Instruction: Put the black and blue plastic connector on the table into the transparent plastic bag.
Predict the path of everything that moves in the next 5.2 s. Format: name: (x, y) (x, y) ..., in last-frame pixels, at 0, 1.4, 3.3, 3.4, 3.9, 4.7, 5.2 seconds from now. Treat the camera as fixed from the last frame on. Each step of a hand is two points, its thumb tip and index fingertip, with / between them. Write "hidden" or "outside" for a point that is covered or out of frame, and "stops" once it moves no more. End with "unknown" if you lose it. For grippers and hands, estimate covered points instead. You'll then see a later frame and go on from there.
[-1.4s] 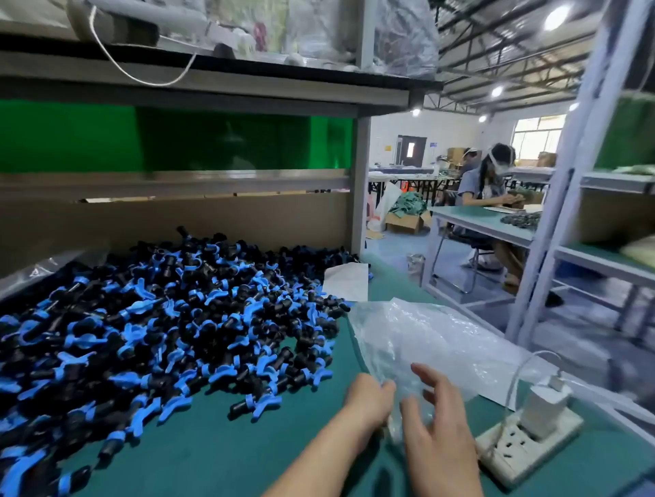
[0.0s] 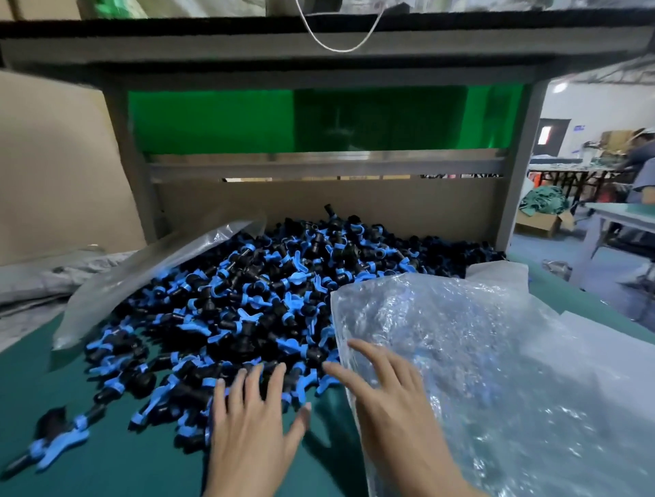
transparent plastic bag: (491, 384) (490, 387) (582, 431) (563, 429) (537, 427) (530, 427) (530, 426)
black and blue connector: (299, 381) (337, 371) (644, 453) stops
black and blue connector: hidden hidden (356, 366) (356, 366) (356, 366) (329, 370) (334, 369)
left hand: (305, 407)/(279, 382) (328, 391)/(331, 375) (350, 389)/(368, 386) (311, 386)/(326, 384) (304, 392)/(297, 365) (290, 365)/(304, 391) (299, 375)/(305, 362)
right hand: (361, 399)/(329, 363) (412, 368)/(405, 373) (429, 356)/(415, 353) (424, 364)/(412, 354) (428, 377)/(417, 372) (434, 374)/(425, 373) (433, 376)/(427, 375)

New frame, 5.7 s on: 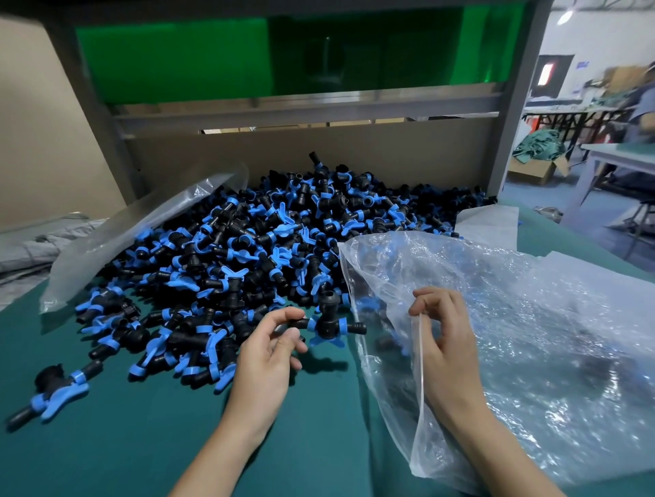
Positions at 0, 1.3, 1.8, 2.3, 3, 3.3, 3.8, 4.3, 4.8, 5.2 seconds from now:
transparent plastic bag: (507, 354) (518, 360) (552, 363) (548, 365) (509, 361) (505, 358) stops
black and blue connector: (327, 323) (335, 312) (443, 343) (566, 379) stops
black and blue connector: hidden hidden (293, 330) (293, 330) (281, 325) (283, 329) (299, 321) (302, 319) (275, 301) (276, 295)
left hand: (292, 328)/(306, 315) (306, 332)/(311, 319) unknown
right hand: (418, 316)/(411, 315) (419, 314)/(411, 312) (425, 297)/(411, 287) (408, 298)/(394, 295) (403, 317)/(395, 315) stops

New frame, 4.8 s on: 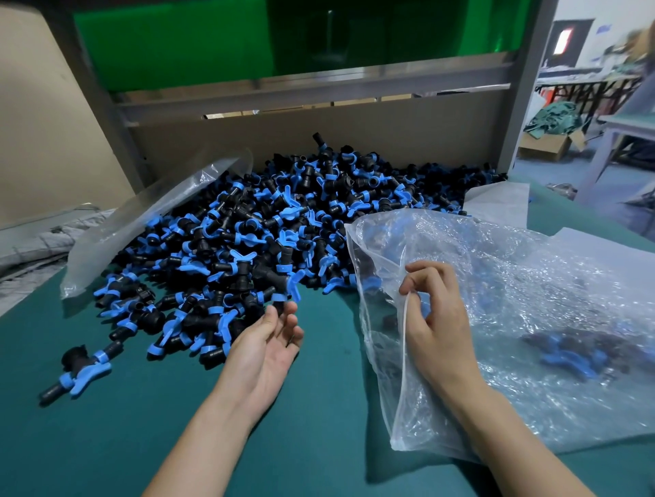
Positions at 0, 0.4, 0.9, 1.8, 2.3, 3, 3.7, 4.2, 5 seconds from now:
transparent plastic bag: (512, 331) (511, 331) (530, 333) (540, 340) (537, 342) (509, 336) (504, 331) (505, 331) (497, 324)
black and blue connector: (283, 282) (284, 275) (382, 293) (471, 315) (522, 327) stops
black and blue connector: (248, 346) (248, 346) (248, 346) (248, 346) (248, 346) (278, 334) (300, 330) (302, 331) (325, 270)
left hand: (275, 305)/(289, 302) (274, 303)/(288, 302) (352, 311)/(353, 301) unknown
right hand: (412, 296)/(403, 293) (412, 296)/(402, 293) (424, 285)/(414, 281) (421, 286)/(409, 279) (413, 292)/(402, 287) (409, 302)/(398, 299) stops

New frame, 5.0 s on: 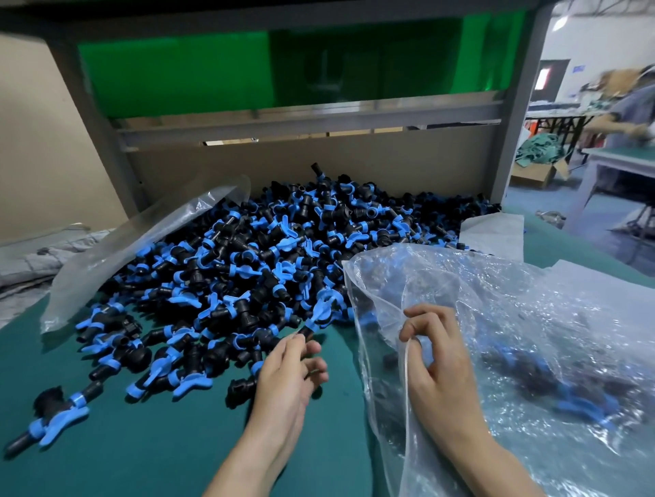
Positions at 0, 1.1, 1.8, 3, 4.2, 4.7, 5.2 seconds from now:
transparent plastic bag: (507, 371) (505, 364) (536, 378) (495, 379) (494, 373) stops
black and blue connector: (324, 307) (340, 323) (517, 357) hidden hidden hidden hidden
black and blue connector: (246, 389) (246, 389) (246, 389) (217, 417) (291, 319) (323, 330) (321, 333)
left hand: (300, 335)/(313, 341) (327, 349)/(328, 336) (421, 358)/(434, 378) (198, 437)/(205, 421) (298, 344)/(304, 340) (295, 344)/(301, 332) (293, 345)/(302, 334)
right hand: (410, 340)/(404, 340) (413, 341)/(401, 340) (419, 323)/(406, 313) (406, 337)/(396, 337) stops

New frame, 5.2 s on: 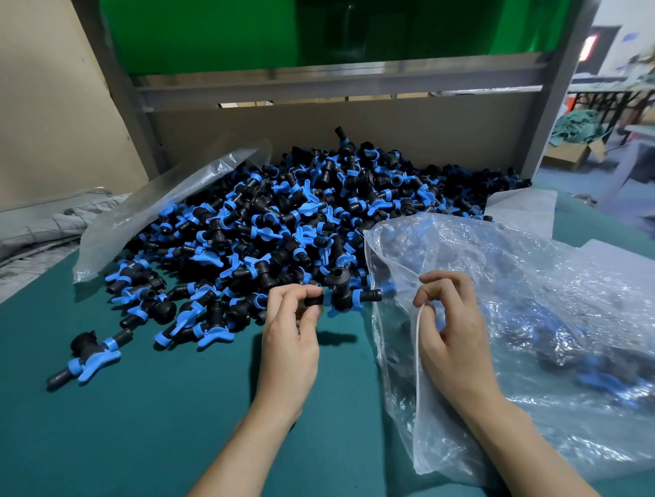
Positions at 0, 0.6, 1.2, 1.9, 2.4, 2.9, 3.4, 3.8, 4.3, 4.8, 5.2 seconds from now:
transparent plastic bag: (522, 341) (521, 344) (528, 346) (577, 349) (593, 359) (560, 351) (541, 350) (540, 347) (538, 345) (530, 342) (532, 342)
black and blue connector: (343, 294) (330, 284) (336, 298) (402, 306) (538, 331) stops
black and blue connector: (291, 304) (291, 304) (291, 304) (291, 304) (291, 304) (291, 304) (291, 304) (298, 300) (326, 291) (335, 283) (332, 275)
left hand: (313, 305)/(324, 294) (301, 293)/(317, 317) (294, 292)/(316, 328) (399, 315)/(404, 307) (395, 281)/(426, 283) (277, 306)/(252, 289) (278, 320)/(263, 300) (286, 306)/(271, 296) (319, 292)/(313, 271) (310, 282)/(316, 273) (308, 291)/(313, 281)
right hand: (428, 305)/(417, 303) (429, 305)/(417, 303) (428, 302)/(418, 302) (446, 291)/(435, 285) (443, 303)/(437, 290) (428, 304)/(414, 299) (412, 299)/(403, 289) (413, 300)/(402, 290) (412, 303)/(409, 294) stops

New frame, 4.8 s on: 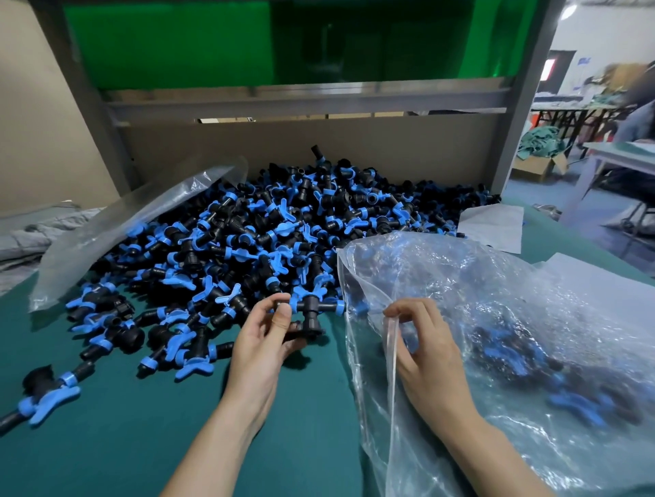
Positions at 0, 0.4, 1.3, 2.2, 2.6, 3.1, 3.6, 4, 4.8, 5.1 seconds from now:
transparent plastic bag: (501, 364) (503, 364) (504, 367) (503, 367) (508, 371) (553, 381) (569, 386) (516, 369) (509, 370) (508, 371)
black and blue connector: (310, 309) (308, 299) (297, 309) (306, 307) (325, 333) (411, 302) hidden hidden hidden hidden
black and blue connector: hidden hidden hidden hidden hidden (294, 336) (294, 336) (282, 330) (278, 310) (281, 304)
left hand: (285, 307)/(291, 297) (284, 315)/(290, 305) (268, 301)/(283, 316) (280, 317)/(283, 302) (293, 314)/(302, 320) (397, 294)/(400, 303) (413, 313)/(427, 319) (269, 331)/(272, 323) (241, 313)/(271, 339) (257, 317)/(276, 337)
right hand: (388, 325)/(386, 316) (390, 324)/(388, 316) (391, 323)/(390, 316) (389, 324)/(388, 315) (393, 320)/(394, 308) (417, 298)/(419, 281) (429, 292)/(429, 275) (405, 319)/(406, 304) stops

